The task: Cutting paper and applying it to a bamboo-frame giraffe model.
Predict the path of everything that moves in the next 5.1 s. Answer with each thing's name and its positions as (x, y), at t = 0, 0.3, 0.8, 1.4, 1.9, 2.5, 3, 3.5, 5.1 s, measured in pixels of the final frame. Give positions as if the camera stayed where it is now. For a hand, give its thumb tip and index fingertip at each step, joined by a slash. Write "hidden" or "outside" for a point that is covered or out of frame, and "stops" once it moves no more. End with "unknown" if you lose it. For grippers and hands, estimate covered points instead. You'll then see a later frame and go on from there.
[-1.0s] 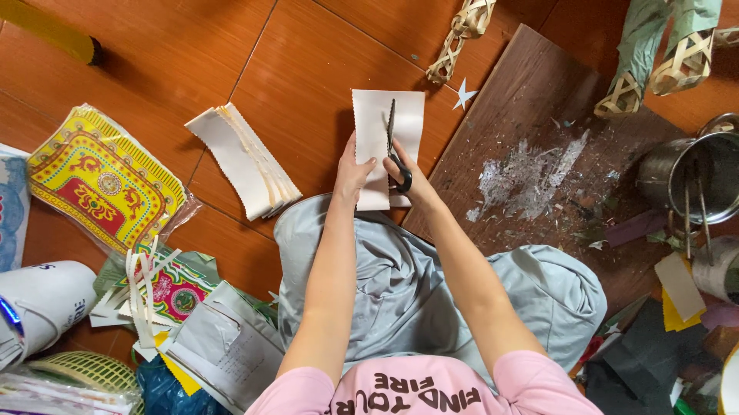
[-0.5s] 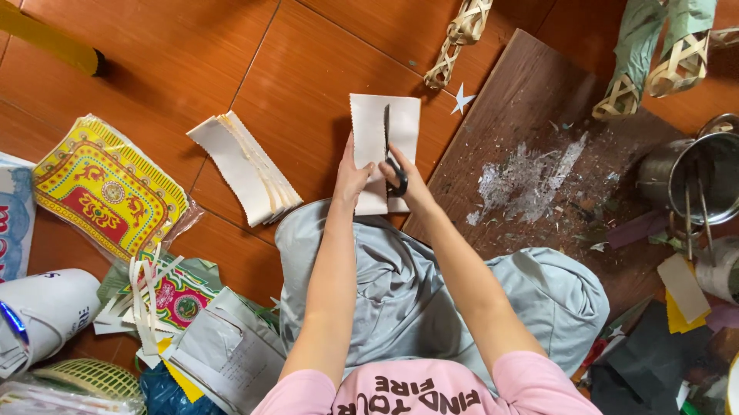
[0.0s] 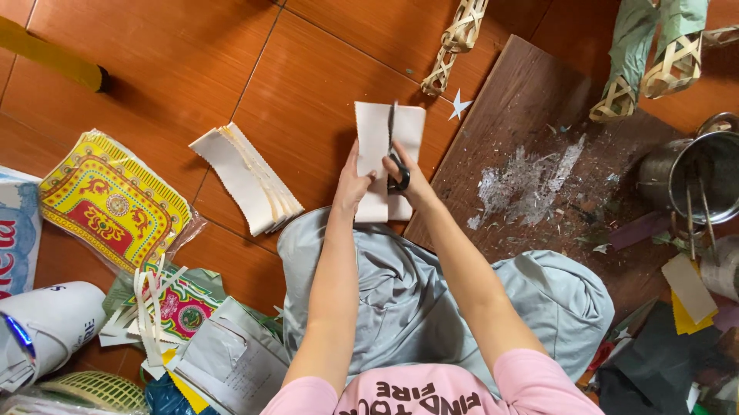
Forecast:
black-handled scissors: (394, 153) (390, 152) (386, 143) (540, 310) (603, 344) (629, 359) outside stops
white paper strip with zigzag edge: (371, 152) (372, 149) (367, 147) (224, 202) (243, 213) stops
folded white paper strip: (409, 144) (408, 143) (406, 142) (385, 199) (385, 199) (405, 180) (432, 202) (486, 299) (465, 327)
left hand: (373, 173)/(360, 134) (372, 176)/(364, 134) (372, 169)/(361, 130) (248, 181)/(218, 155) (366, 148)/(357, 127) (394, 131)/(410, 108) (442, 180)/(448, 175) (463, 307)/(481, 274) unknown
right hand: (385, 156)/(393, 136) (376, 156)/(389, 133) (372, 144)/(390, 118) (534, 282)/(557, 250) (577, 332)/(608, 325) (607, 353)/(641, 344) (522, 277)/(537, 253) (531, 323)/(511, 302) unknown

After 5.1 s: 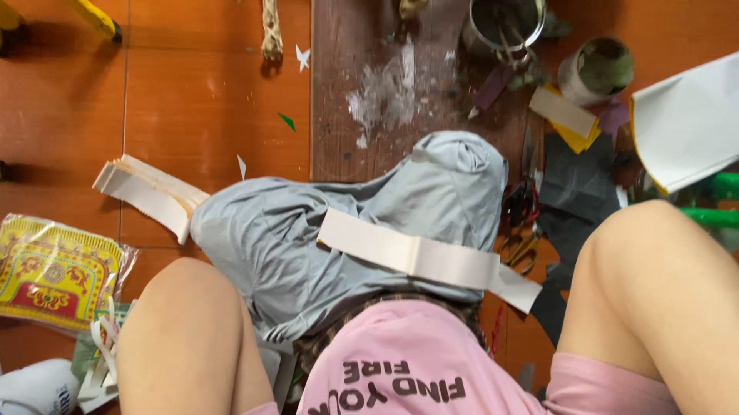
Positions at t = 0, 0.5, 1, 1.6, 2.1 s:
bamboo-frame giraffe with green paper: (409, 7) (409, 7) (409, 7) outside outside

